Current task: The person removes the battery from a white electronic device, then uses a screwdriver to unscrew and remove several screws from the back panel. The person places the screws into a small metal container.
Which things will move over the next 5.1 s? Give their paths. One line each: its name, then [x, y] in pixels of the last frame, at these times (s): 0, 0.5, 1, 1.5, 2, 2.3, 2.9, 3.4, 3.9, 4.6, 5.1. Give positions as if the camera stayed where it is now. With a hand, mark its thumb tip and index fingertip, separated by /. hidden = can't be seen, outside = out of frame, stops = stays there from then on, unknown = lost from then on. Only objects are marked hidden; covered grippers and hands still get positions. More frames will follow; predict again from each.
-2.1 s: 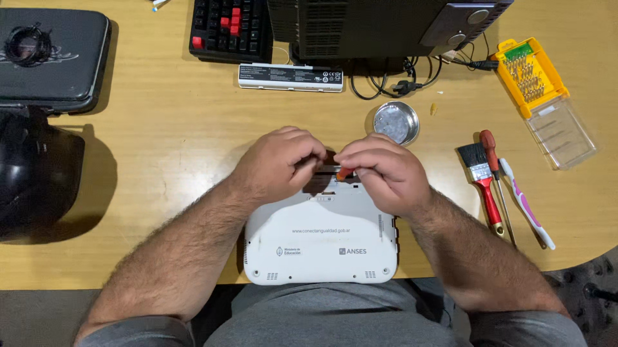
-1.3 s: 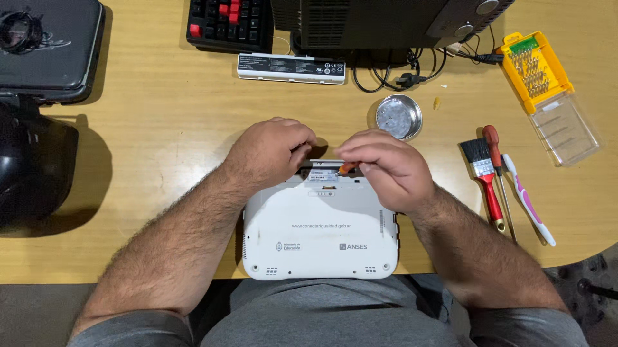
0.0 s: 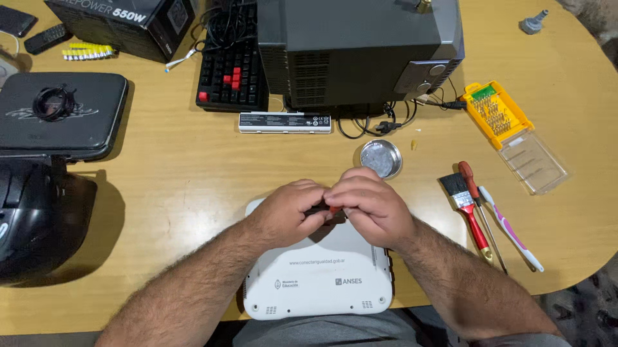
red and orange screwdriver: [334, 208] [336, 204] [336, 208] [334, 208] [334, 208] [336, 206] [332, 207] [301, 168] [301, 167] [306, 178] [342, 202]
left hand: [331, 215]/[330, 208] [333, 215]/[327, 201] [338, 221]/[323, 206] [307, 180]/[309, 177] [317, 195]/[324, 195] [314, 195]/[323, 194] [329, 212]/[326, 205] [309, 178]/[304, 178] [309, 176]/[301, 177] [312, 185]/[309, 182] [327, 208]/[326, 187]
right hand: [341, 203]/[328, 201] [331, 209]/[327, 198] [330, 218]/[328, 202] [334, 207]/[330, 198] [338, 205]/[331, 199] [342, 203]/[335, 197] [328, 216]/[327, 195] [332, 214]/[326, 212] [332, 213]/[326, 217] [332, 215]/[332, 222] [342, 204]/[340, 194]

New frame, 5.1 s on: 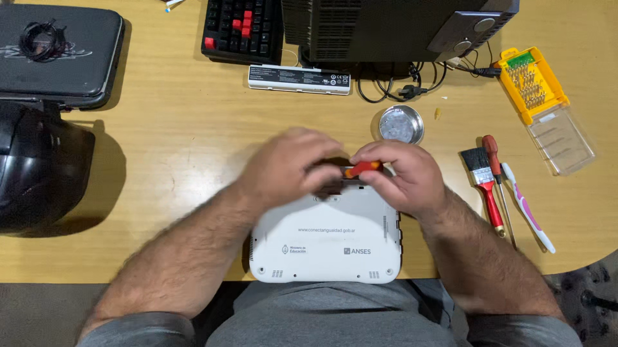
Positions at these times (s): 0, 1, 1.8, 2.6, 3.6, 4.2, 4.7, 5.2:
red and orange screwdriver: [359, 170] [352, 178] [353, 175] [349, 175] [345, 162] [314, 137] stops
left hand: [342, 175]/[343, 152] [305, 141]/[307, 139] [307, 141]/[308, 139] [348, 183]/[355, 157] [347, 177]/[351, 155] [326, 152]/[322, 130] [321, 146]/[316, 126] [322, 148]/[317, 129]
right hand: [360, 171]/[358, 160] [351, 179]/[346, 172] [353, 176]/[348, 160] [354, 171]/[340, 167] [362, 170]/[356, 146] [345, 181]/[341, 175] [338, 186]/[343, 181] [342, 174]/[345, 158]

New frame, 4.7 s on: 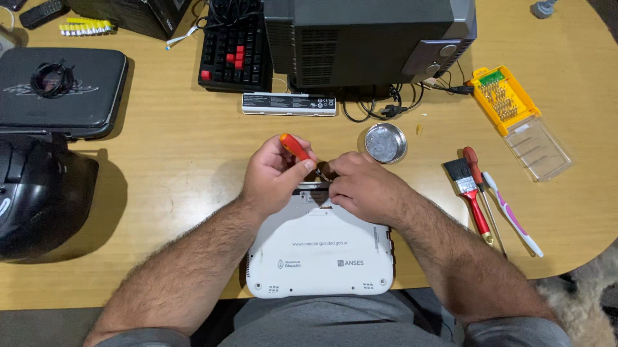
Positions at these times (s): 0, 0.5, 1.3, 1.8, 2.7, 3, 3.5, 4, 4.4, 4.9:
red and orange screwdriver: [299, 152] [301, 156] [300, 155] [319, 182] [273, 182] [272, 189] [271, 190] stops
tiny screw: hidden [335, 178] [393, 127] hidden hidden hidden hidden hidden hidden hidden
left hand: [311, 163]/[307, 145] [313, 165]/[308, 148] [312, 168]/[309, 147] [319, 194]/[311, 183] [256, 193]/[258, 186] [256, 193]/[258, 186] [255, 193]/[257, 186] [256, 197]/[255, 189] [270, 200]/[272, 193] [274, 201]/[264, 195]
right hand: [331, 201]/[335, 196] [333, 189]/[335, 173] [398, 125]/[396, 125] [311, 192]/[310, 175] [272, 187]/[261, 176] [269, 193]/[260, 187] [270, 193]/[260, 187] [268, 194]/[259, 189] [262, 198]/[266, 189] [273, 183]/[256, 192]

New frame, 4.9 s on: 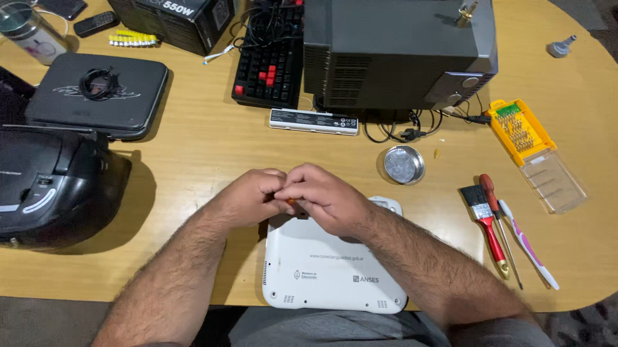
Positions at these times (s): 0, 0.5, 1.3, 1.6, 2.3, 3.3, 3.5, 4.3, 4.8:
red and orange screwdriver: [291, 201] [294, 202] [292, 203] hidden hidden [291, 198] [295, 201] [279, 186] [260, 169]
left hand: [295, 212]/[285, 205] [303, 214]/[289, 202] [298, 212]/[288, 203] [305, 213]/[292, 198] [303, 211]/[290, 198] [296, 208]/[286, 199] [303, 210]/[287, 199] [286, 199]/[284, 193] [275, 178]/[272, 165]
right hand: [298, 194]/[282, 200] [291, 199]/[279, 193] [296, 194]/[276, 195] [291, 208]/[283, 199] [291, 206]/[286, 200] [296, 203]/[281, 190] [290, 206]/[286, 196] [319, 171]/[309, 160] [299, 196]/[300, 177]

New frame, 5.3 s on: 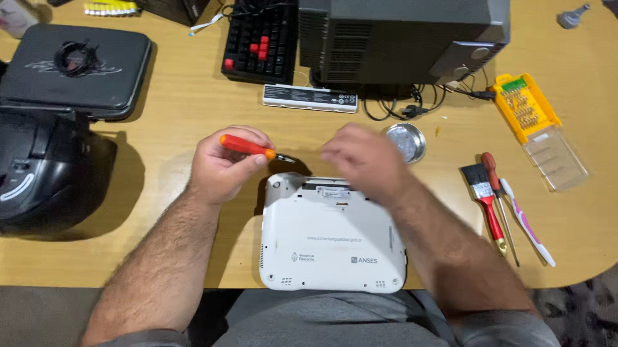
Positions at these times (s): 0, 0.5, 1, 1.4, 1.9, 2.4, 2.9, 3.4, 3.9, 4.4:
red and orange screwdriver: [253, 148] [276, 147] [371, 178] [382, 182] [377, 182] stops
tiny screw: [363, 146] [417, 132] hidden hidden hidden hidden hidden hidden hidden hidden
left hand: [268, 157]/[263, 144] [286, 162]/[295, 144] [363, 187]/[361, 158] [304, 166]/[312, 161] [313, 180]/[320, 175] [313, 181]/[322, 177] [314, 181]/[322, 178] [312, 179]/[321, 175] [313, 181]/[321, 174] [368, 192]/[369, 179]
right hand: [324, 153]/[321, 152] [422, 131]/[422, 128] [369, 189]/[371, 167] [377, 184]/[379, 172] [370, 185]/[373, 175] [370, 186]/[372, 178] [368, 185]/[368, 176] [374, 184]/[372, 178] [382, 176]/[369, 176] [383, 176]/[370, 177]

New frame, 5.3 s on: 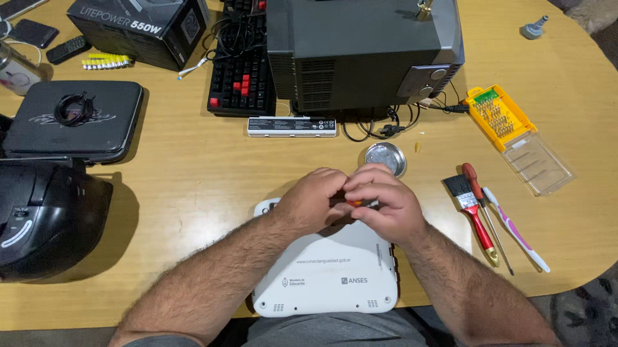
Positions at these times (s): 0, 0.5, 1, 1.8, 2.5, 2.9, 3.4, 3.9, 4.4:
red and orange screwdriver: [355, 202] [354, 202] [354, 200] [354, 198] [353, 198] [353, 198] [339, 211] [311, 186] [306, 179]
tiny screw: hidden hidden hidden hidden hidden hidden hidden [344, 195] [382, 163]
left hand: [353, 209]/[343, 196] [346, 207]/[342, 198] [352, 205]/[345, 198] [352, 208]/[344, 201] [306, 181]/[315, 174] [322, 195]/[328, 186] [342, 212]/[340, 203] [334, 200]/[328, 185] [327, 191]/[322, 176]
right hand: [348, 211]/[345, 196] [351, 208]/[347, 194] [351, 212]/[348, 200] [355, 196]/[349, 190] [349, 200]/[341, 196] [360, 198]/[353, 193] [347, 225]/[349, 202] [345, 203]/[346, 190] [384, 163]/[384, 160]

